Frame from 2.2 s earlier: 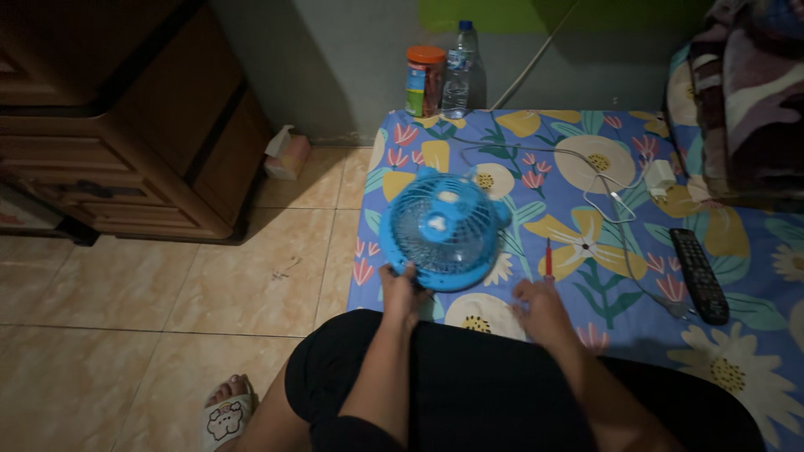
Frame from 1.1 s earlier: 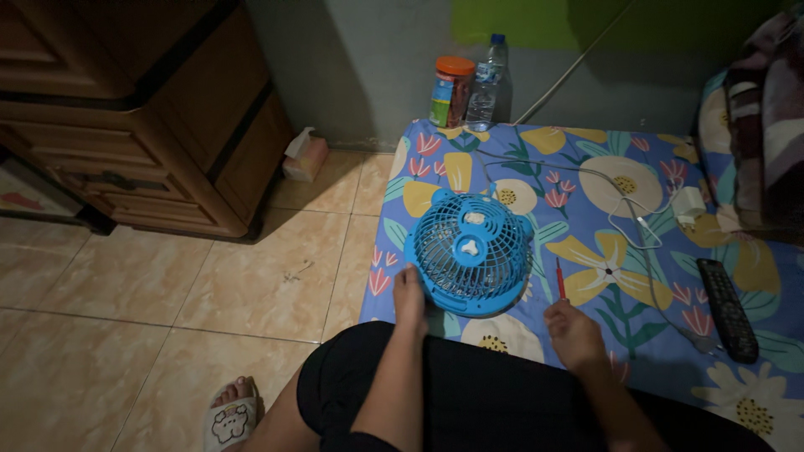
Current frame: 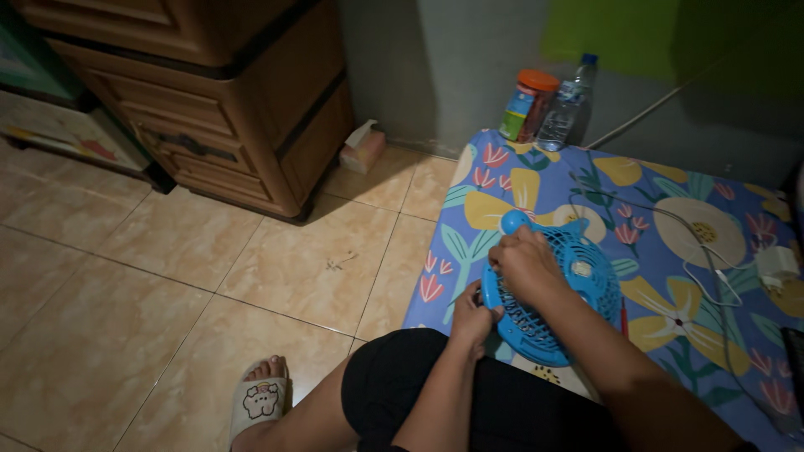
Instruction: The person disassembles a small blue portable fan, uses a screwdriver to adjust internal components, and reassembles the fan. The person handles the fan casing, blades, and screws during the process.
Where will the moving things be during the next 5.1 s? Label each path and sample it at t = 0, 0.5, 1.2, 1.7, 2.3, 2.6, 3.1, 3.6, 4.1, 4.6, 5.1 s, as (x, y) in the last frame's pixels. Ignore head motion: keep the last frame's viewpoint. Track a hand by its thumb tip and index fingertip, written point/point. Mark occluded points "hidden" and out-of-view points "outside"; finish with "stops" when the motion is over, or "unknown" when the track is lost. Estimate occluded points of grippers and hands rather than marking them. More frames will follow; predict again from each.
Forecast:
red screwdriver with clear handle: (624, 321) (624, 321) (624, 321) (629, 339) (658, 319) (657, 291) (532, 272) (516, 274) (512, 276) (498, 278) (493, 268)
left hand: (501, 309)/(492, 280) (499, 311)/(491, 281) (499, 305)/(490, 284) (483, 268)/(484, 285) (484, 269)/(484, 283) (493, 283)/(489, 278) (496, 286)/(493, 279) (494, 287)/(494, 281) (495, 291)/(494, 284) (490, 288)/(484, 281) (489, 272)/(485, 268)
right hand: (500, 269)/(497, 266) (495, 272)/(487, 269) (621, 369)/(651, 366) (634, 377)/(640, 376) (669, 351)/(675, 358) (678, 322)/(681, 303) (555, 280)/(561, 262) (533, 281)/(541, 263) (524, 276)/(530, 266) (504, 271)/(518, 260) (476, 226)/(503, 239)

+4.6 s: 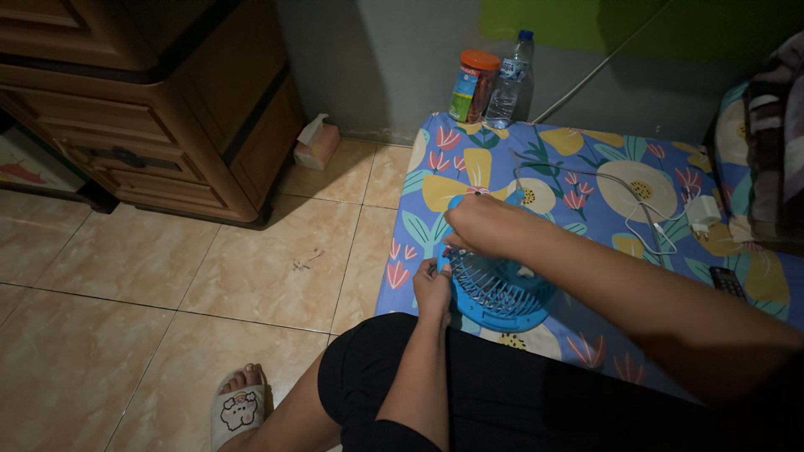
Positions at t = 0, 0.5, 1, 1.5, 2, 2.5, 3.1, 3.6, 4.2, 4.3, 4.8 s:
small blue portable fan: (500, 266) (500, 261) (498, 267) (493, 265) (490, 264) (485, 265) stops
red screwdriver with clear handle: (448, 252) (443, 244) hidden hidden hidden hidden hidden (408, 244) hidden hidden hidden
left hand: (447, 265)/(442, 259) (442, 249)/(438, 246) (433, 264)/(430, 250) (424, 248)/(430, 241) (433, 248)/(432, 239) (434, 249)/(422, 238) (428, 247)/(419, 238) (425, 248)/(415, 235) (425, 247)/(421, 237) (423, 246)/(424, 233) (417, 252)/(418, 238)
right hand: (451, 244)/(464, 232) (420, 204)/(448, 214) (428, 233)/(444, 222) (417, 225)/(409, 208) (394, 222)/(413, 208) (398, 236)/(423, 223) (403, 231)/(429, 222) (397, 224)/(425, 221) (403, 233)/(428, 224) (405, 239)/(402, 218) (398, 243)/(402, 226)

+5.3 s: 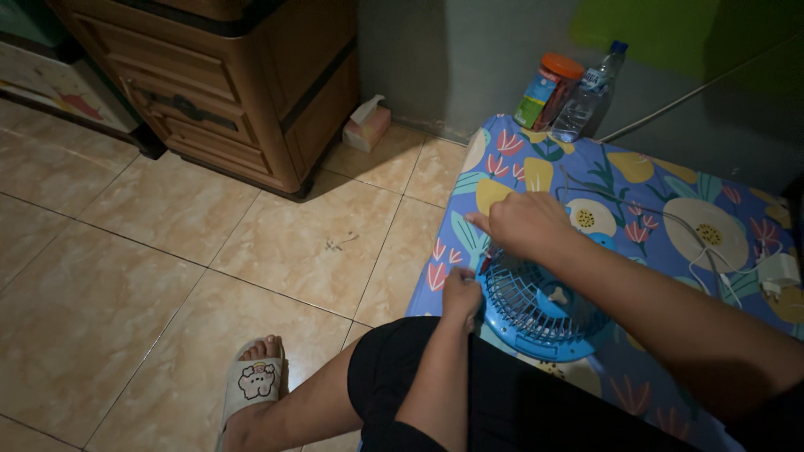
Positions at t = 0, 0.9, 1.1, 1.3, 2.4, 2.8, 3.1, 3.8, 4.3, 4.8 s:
red screwdriver with clear handle: (486, 262) (492, 254) (499, 258) (498, 258) (496, 258) (495, 256) (496, 252) (498, 250) (498, 256) (539, 258)
left hand: (478, 284)/(472, 272) (497, 264)/(488, 256) (493, 265)/(493, 259) (493, 266)/(493, 261) (489, 270)/(493, 253) (493, 264)/(491, 251) (491, 269)/(490, 252) (497, 263)/(491, 255) (488, 280)/(476, 256) (498, 286)/(491, 271)
right hand: (470, 220)/(509, 230) (484, 232)/(504, 227) (469, 233)/(497, 225) (498, 235)/(501, 231) (481, 246)/(483, 217) (471, 229)/(503, 231) (492, 234)/(500, 225) (484, 228)/(515, 225) (491, 235)/(507, 225) (552, 234)/(568, 237)

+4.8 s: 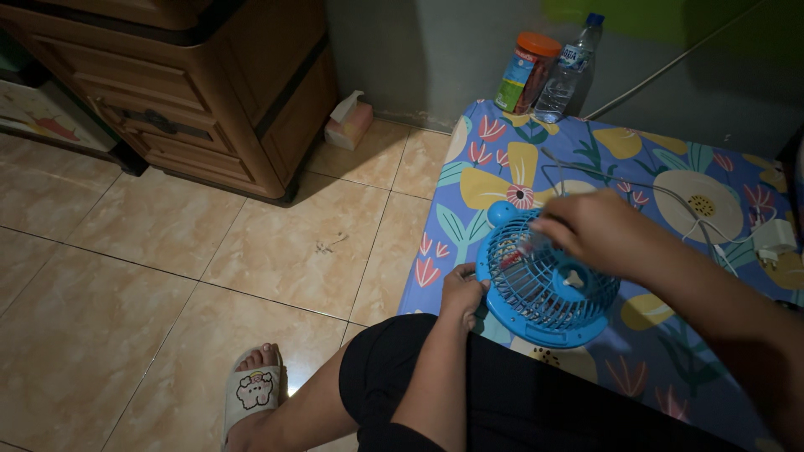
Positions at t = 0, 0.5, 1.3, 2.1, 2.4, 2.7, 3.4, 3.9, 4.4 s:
red screwdriver with clear handle: (519, 255) (535, 296) (542, 312) (540, 309) (533, 318) stops
left hand: (487, 282)/(479, 266) (490, 282)/(481, 271) (503, 309)/(484, 280) (503, 306)/(484, 283) (526, 315)/(493, 293) (533, 315)/(516, 304) (530, 319)/(522, 314) (529, 320)/(528, 309) (527, 315)/(526, 305)
right hand: (530, 230)/(548, 230) (572, 295)/(556, 273) (566, 312)/(554, 292) (551, 315)/(553, 298) (521, 283)/(573, 310) (513, 278)/(561, 301) (516, 287)/(558, 300) (527, 285)/(553, 282) (528, 307)/(541, 291)

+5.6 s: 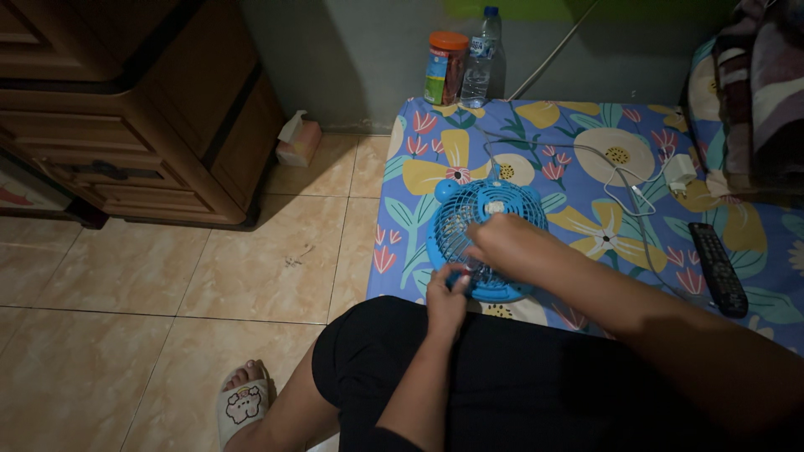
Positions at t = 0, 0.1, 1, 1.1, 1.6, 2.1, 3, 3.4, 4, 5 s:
red screwdriver with clear handle: (466, 270) (466, 272) (463, 267) (464, 271) (465, 271) (458, 276) (471, 251) (442, 217) (426, 215) (422, 221)
left hand: (470, 278)/(466, 269) (473, 280)/(464, 271) (468, 275)/(466, 267) (470, 276)/(464, 270) (470, 278)/(465, 279) (455, 283)/(435, 266) (451, 278)/(443, 269) (435, 247)/(418, 234) (432, 242)/(421, 230) (428, 233)/(425, 227)
right hand: (469, 257)/(478, 241) (455, 245)/(474, 239) (468, 263)/(461, 247) (459, 263)/(464, 244) (466, 262)/(467, 247) (451, 248)/(485, 266) (492, 237)/(488, 228) (454, 207)/(449, 195) (435, 202)/(431, 190) (414, 205)/(431, 199)

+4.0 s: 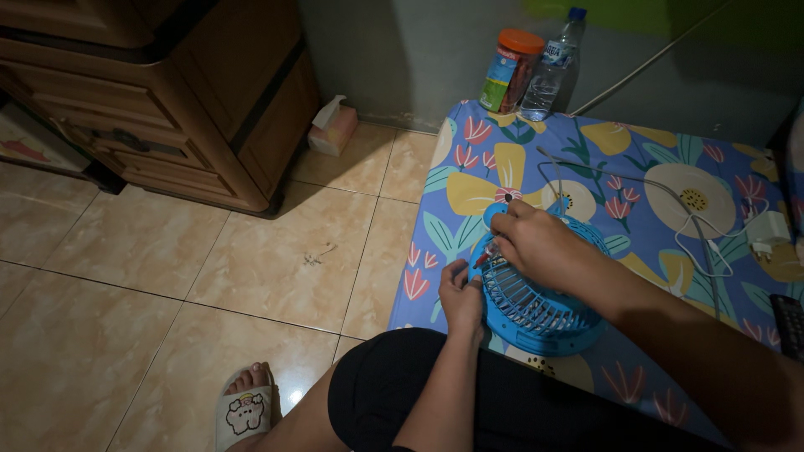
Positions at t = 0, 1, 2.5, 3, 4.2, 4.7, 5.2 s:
small blue portable fan: (539, 281) (540, 285) (517, 265) (522, 261) (523, 228) (530, 231) (544, 232)
red screwdriver with clear handle: (485, 257) (478, 262) (746, 292) (636, 282) (703, 244) (720, 233) (721, 231)
left hand: (477, 278)/(464, 261) (477, 270)/(474, 262) (451, 237)/(445, 239) (455, 285)/(455, 281) (463, 235)/(458, 209) (469, 228)/(466, 204) (477, 228)/(474, 199)
right hand: (498, 244)/(495, 229) (472, 243)/(492, 238) (722, 321)/(725, 325) (609, 323)/(633, 299) (647, 271)/(658, 270) (656, 254)/(671, 256) (660, 258)/(674, 257)

